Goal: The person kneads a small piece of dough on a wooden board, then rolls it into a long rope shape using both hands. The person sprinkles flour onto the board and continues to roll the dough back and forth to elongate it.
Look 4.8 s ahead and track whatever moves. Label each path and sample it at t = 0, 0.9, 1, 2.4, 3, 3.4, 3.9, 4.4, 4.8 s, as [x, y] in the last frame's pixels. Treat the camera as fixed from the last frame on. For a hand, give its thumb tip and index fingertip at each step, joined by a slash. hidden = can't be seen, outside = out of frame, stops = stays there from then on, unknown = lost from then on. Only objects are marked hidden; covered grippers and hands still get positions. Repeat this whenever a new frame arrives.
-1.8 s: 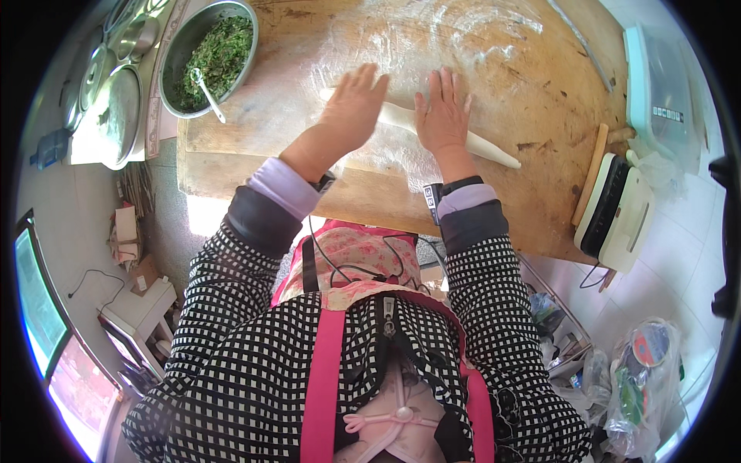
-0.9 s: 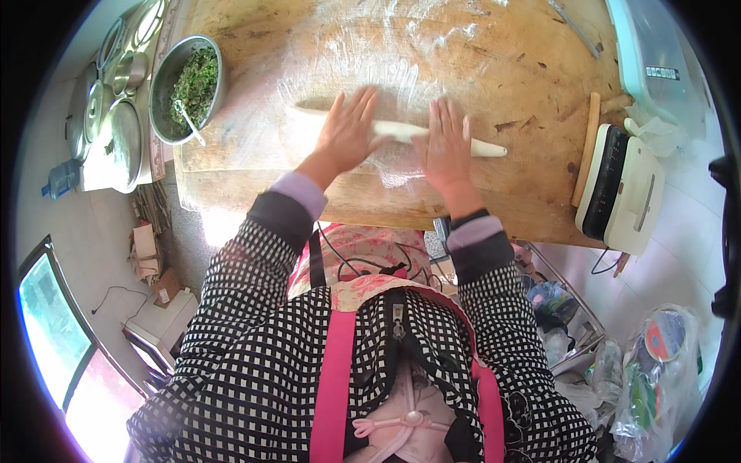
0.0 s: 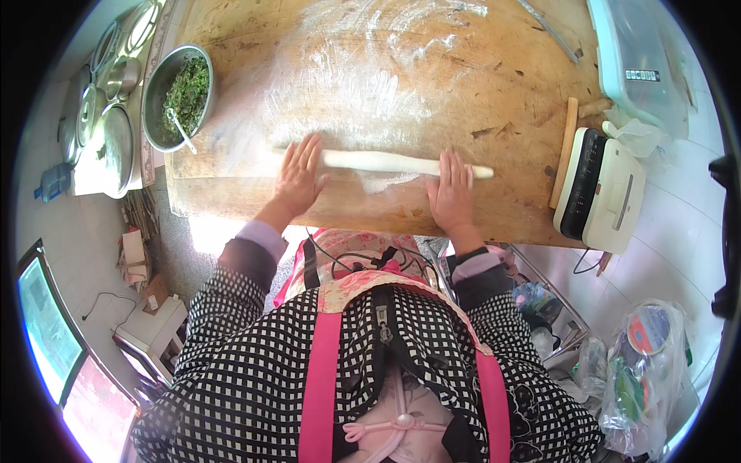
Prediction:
long white dough rope: [382, 162] [385, 175] [389, 151] [377, 147] [375, 114] [375, 155] [373, 127] [374, 131] [375, 153]
left hand: [329, 172]/[322, 136] [313, 184]/[298, 153] [307, 147]/[289, 119] [378, 154]/[378, 119] [361, 107]/[338, 68] [335, 169]/[314, 132] [325, 128]/[319, 96] [299, 117]/[276, 91] [298, 159]/[279, 128]
right hand: [426, 178]/[443, 148] [456, 183]/[473, 158] [470, 148]/[487, 125] [365, 141]/[377, 109] [394, 84]/[420, 56] [408, 159]/[427, 129] [423, 117]/[439, 88] [447, 113]/[464, 88] [451, 151]/[466, 124]

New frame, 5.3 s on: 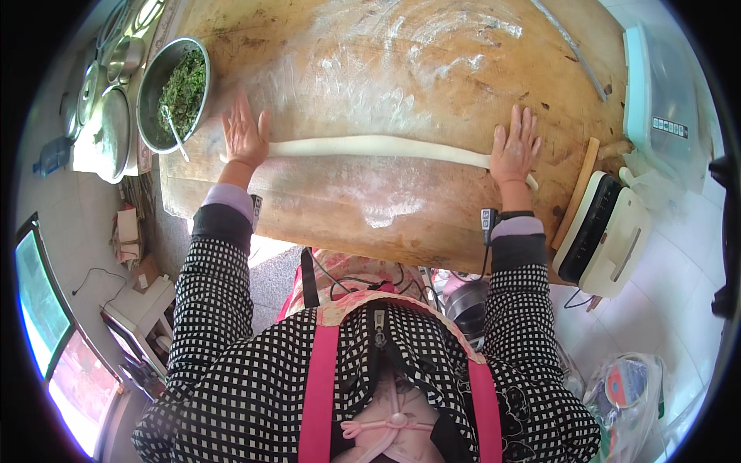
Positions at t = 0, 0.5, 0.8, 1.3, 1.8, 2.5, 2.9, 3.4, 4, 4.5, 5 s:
long white dough rope: [380, 146] [380, 185] [352, 189] [337, 191] [357, 188] [378, 168] [375, 198] [373, 158] [372, 167] [370, 209] [377, 155]
left hand: [266, 113]/[242, 91] [296, 186]/[291, 158] [293, 202]/[294, 186] [263, 190]/[263, 187] [346, 201]/[345, 169] [370, 144]/[361, 109] [337, 202]/[322, 167] [335, 140]/[329, 105] [310, 137]/[291, 108] [305, 197]/[297, 165] [299, 129]/[286, 99]
right hand: [498, 128]/[516, 108] [478, 177]/[497, 154] [349, 163]/[361, 129] [365, 174]/[378, 139] [352, 193]/[364, 162] [373, 141]/[388, 112] [391, 208]/[408, 177] [417, 134]/[441, 107] [443, 149]/[465, 124] [435, 225]/[456, 201] [486, 137]/[505, 119]

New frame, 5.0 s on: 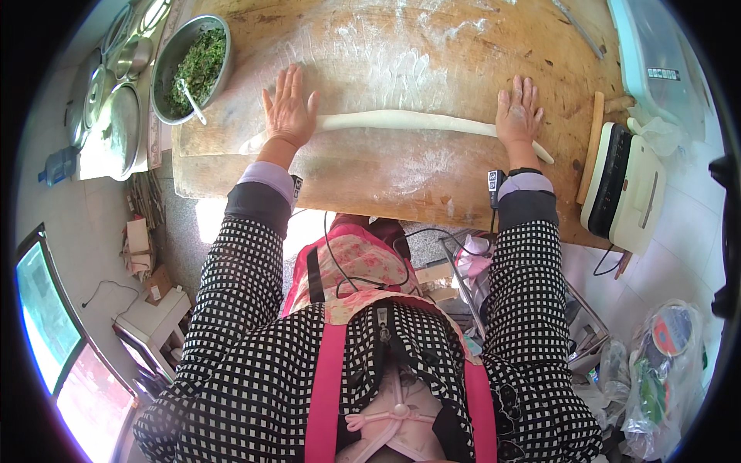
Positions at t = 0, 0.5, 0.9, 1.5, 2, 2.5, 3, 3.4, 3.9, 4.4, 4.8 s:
long white dough rope: [396, 119] [396, 162] [381, 156] [390, 146] [388, 148] [383, 165] [367, 135] [370, 164] [360, 126] [365, 129] [370, 131]
left hand: [316, 98]/[302, 70] [349, 178]/[346, 149] [361, 168]/[362, 152] [336, 152]/[340, 144] [336, 156]/[330, 146] [358, 167]/[346, 135] [321, 98]/[303, 70] [312, 176]/[304, 145] [290, 95]/[281, 74] [249, 193]/[235, 175] [390, 121]/[386, 92]
right hand: [498, 97]/[514, 79] [422, 179]/[436, 143] [384, 161]/[386, 149] [405, 139]/[408, 137] [420, 151]/[423, 144] [369, 160]/[375, 130] [376, 108]/[389, 76] [385, 169]/[393, 136] [388, 90]/[392, 63] [303, 237]/[284, 219] [364, 110]/[376, 80]

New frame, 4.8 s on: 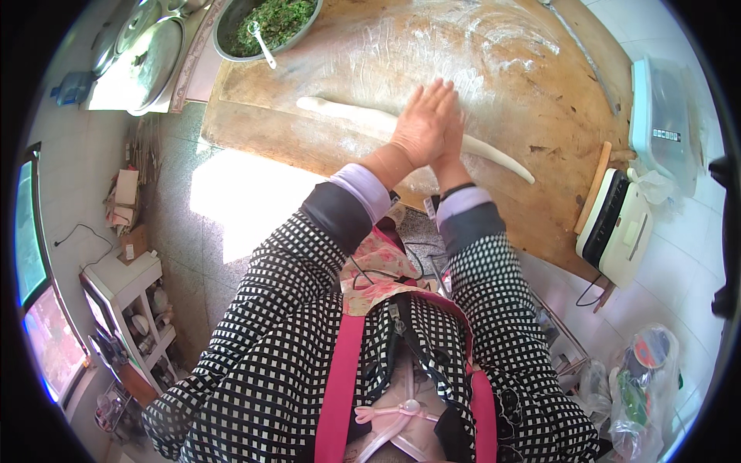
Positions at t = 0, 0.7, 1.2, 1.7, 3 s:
long white dough rope: [419, 127] [429, 124] [419, 166] [424, 130] [423, 159]
left hand: [443, 122]/[446, 97] [444, 100]/[432, 65] [385, 160]/[376, 121] [385, 99]/[384, 68] [331, 128]/[323, 95]
right hand: [418, 108]/[433, 85] [443, 97]/[463, 77] [446, 178]/[466, 151] [475, 119]/[494, 100] [510, 185]/[528, 166]

